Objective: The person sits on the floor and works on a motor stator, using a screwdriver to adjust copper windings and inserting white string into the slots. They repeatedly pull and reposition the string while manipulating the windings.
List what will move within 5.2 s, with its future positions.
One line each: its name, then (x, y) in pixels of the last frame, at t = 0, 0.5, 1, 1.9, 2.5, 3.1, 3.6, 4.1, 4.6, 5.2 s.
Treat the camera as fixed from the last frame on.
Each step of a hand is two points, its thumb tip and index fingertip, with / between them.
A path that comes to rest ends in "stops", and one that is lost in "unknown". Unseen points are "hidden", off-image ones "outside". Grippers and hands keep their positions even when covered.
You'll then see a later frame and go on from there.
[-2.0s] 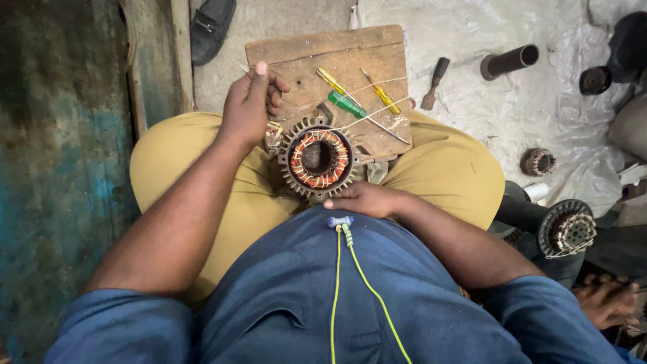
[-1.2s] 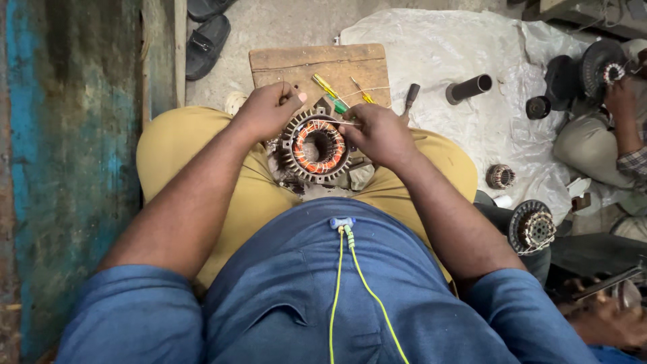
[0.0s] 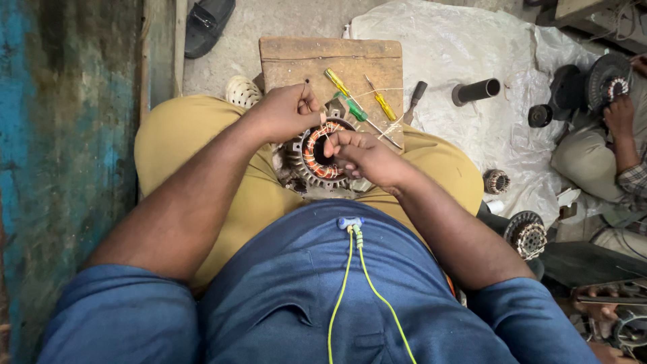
white string: (328, 132) (325, 136) (383, 118) (372, 125) (374, 123) (376, 125) (375, 124) (388, 126) (388, 126) (397, 130)
left hand: (318, 120)/(310, 111) (321, 123)/(313, 111) (296, 61)/(299, 81) (331, 86)/(337, 110) (332, 96)/(332, 98) (330, 90)/(335, 95) (326, 91)/(326, 94) (328, 102)/(327, 104) (312, 100)/(309, 97) (340, 117)/(343, 98)
right hand: (335, 152)/(329, 157) (330, 157)/(323, 164) (440, 120)/(438, 109) (370, 142)/(370, 134) (360, 164)/(359, 154) (349, 169)/(349, 159) (353, 171)/(352, 160) (352, 163)/(356, 146) (364, 155)/(366, 146) (382, 146)/(384, 141)

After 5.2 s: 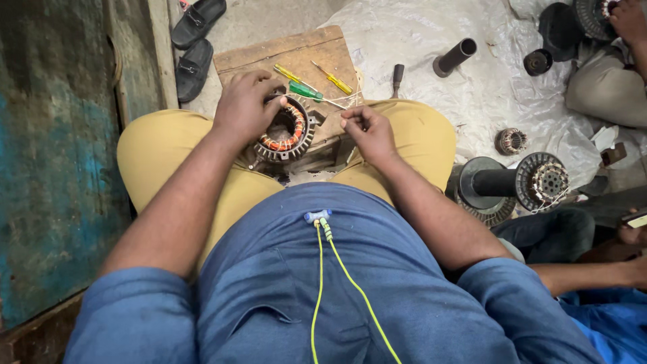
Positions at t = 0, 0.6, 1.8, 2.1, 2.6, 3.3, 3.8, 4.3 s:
motor stator with copper windings: (283, 128) (281, 124) (275, 118) (275, 118) (275, 118) (275, 118) (275, 118) (281, 126)
white string: (339, 98) (330, 83) (334, 91) (334, 91) (334, 91) (334, 91) (334, 91) (324, 87)
left hand: (284, 102)/(281, 83) (282, 87)/(280, 79) (280, 199)/(289, 193) (270, 193)/(271, 189) (274, 222)/(279, 208) (274, 195)/(280, 190) (271, 172)/(261, 167) (279, 96)/(276, 81)

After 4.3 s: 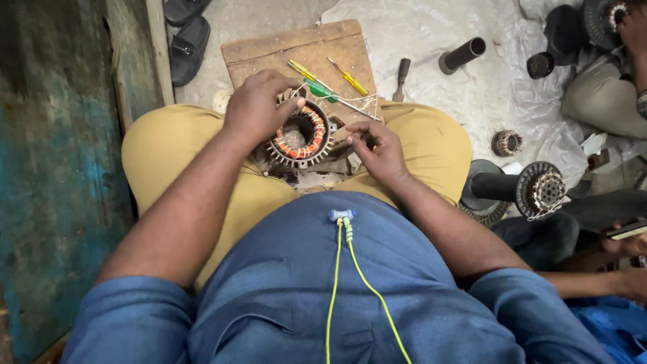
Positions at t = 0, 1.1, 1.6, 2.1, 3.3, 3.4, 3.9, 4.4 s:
white string: (349, 99) (364, 110) stops
left hand: (299, 104)/(296, 88) (272, 89)/(271, 83) (291, 101)/(292, 79) (293, 106)/(301, 103) (258, 80)/(262, 77) (259, 80)/(261, 78) (264, 85)/(265, 82) (265, 86)/(265, 83)
right hand: (350, 139)/(350, 130) (349, 137)/(350, 129) (325, 141)/(322, 129) (321, 140)/(317, 121) (328, 136)/(327, 129) (332, 137)/(331, 129) (331, 133)/(330, 130) (323, 130)/(325, 131)

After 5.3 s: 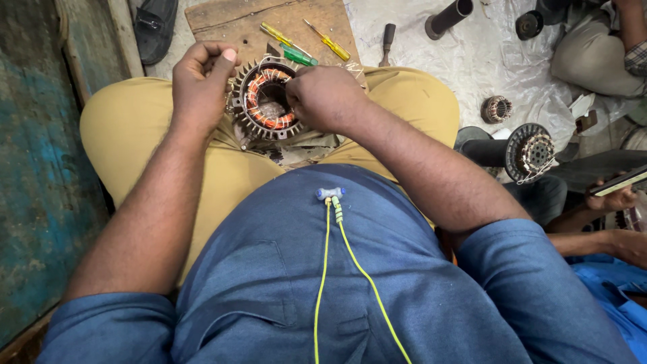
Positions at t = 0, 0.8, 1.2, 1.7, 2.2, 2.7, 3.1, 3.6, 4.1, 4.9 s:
motor stator with copper windings: (271, 99) (271, 100) (267, 102) (266, 108) (270, 111) (274, 113) (270, 112) (272, 109) stops
left hand: (232, 55)/(232, 53) (233, 57)/(235, 54) (234, 58)/(235, 56) (236, 59)/(237, 59) (242, 62)/(242, 60) (243, 64)/(243, 62) outside outside (243, 1)/outside (246, 8)/(240, 11)
right hand: (298, 104)/(302, 104) (296, 108)/(298, 106) (293, 102)/(293, 102) (286, 111)/(286, 109) (276, 116)/(282, 109) (281, 113)/(289, 112) (283, 118)/(276, 118) (283, 119)/(280, 117) (284, 119)/(268, 107) (281, 116)/(269, 111)

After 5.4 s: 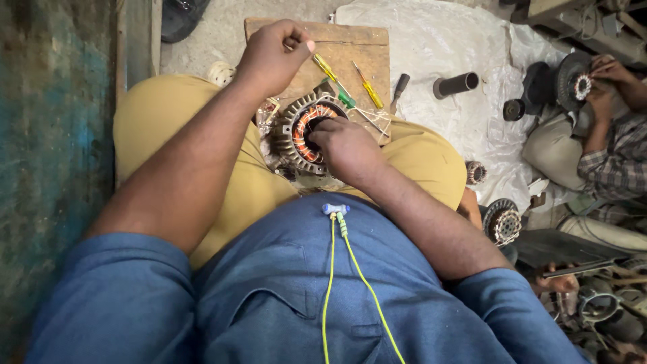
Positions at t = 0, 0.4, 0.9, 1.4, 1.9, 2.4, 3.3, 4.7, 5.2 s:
left hand: (313, 47)/(304, 43) (304, 50)/(294, 47) (305, 53)/(296, 49) (332, 57)/(324, 53) (333, 57)/(324, 55) (329, 61)/(319, 57) (324, 79)/(321, 74) (327, 114)/(328, 93) (320, 113)/(326, 103)
right hand: (324, 148)/(311, 139) (327, 146)/(310, 132) (327, 147)/(308, 130) (326, 149)/(307, 128) (327, 147)/(310, 125) (325, 147)/(318, 141) (326, 150)/(313, 127) (328, 153)/(314, 131) (328, 157)/(317, 135)

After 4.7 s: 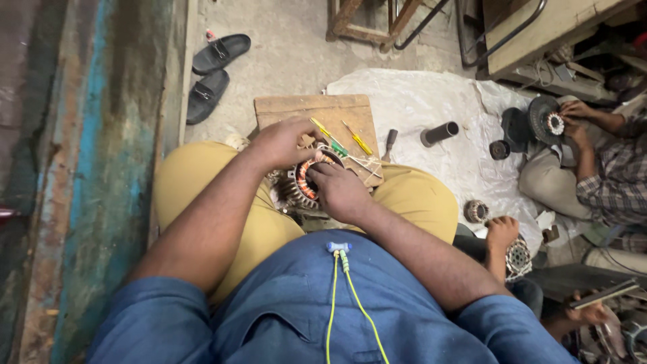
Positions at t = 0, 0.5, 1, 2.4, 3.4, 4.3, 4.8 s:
left hand: (317, 156)/(316, 139) (311, 156)/(316, 147) (311, 155)/(311, 149) (317, 141)/(314, 133) (317, 145)/(315, 135) (317, 129)/(310, 120) (315, 108)/(308, 105)

